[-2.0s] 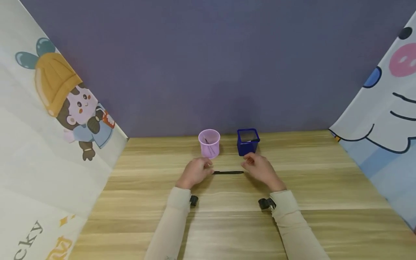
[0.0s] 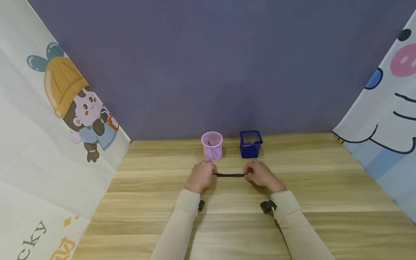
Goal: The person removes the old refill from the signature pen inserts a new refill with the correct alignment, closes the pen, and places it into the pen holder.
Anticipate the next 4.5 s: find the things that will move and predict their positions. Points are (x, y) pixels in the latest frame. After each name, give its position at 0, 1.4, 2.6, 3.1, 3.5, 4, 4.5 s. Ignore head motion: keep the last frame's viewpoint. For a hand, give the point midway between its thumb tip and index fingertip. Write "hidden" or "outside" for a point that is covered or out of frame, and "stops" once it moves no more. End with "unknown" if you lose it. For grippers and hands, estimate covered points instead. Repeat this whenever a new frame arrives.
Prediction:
black pen barrel: (226, 176) (226, 167) stops
black pen tip section: (241, 176) (242, 165) stops
left hand: (218, 176) (219, 169) stops
right hand: (248, 176) (245, 168) stops

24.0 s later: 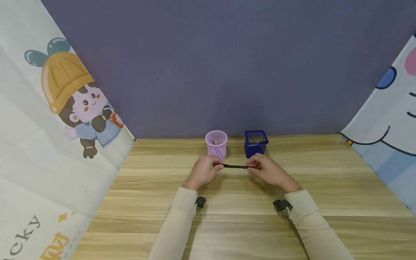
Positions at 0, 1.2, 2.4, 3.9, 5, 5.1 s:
black pen barrel: (231, 166) (223, 181) (224, 179) (221, 178) stops
black pen tip section: (247, 167) (240, 184) (242, 181) stops
left hand: (226, 167) (217, 182) (218, 179) (216, 179) stops
right hand: (250, 169) (247, 186) (247, 183) stops

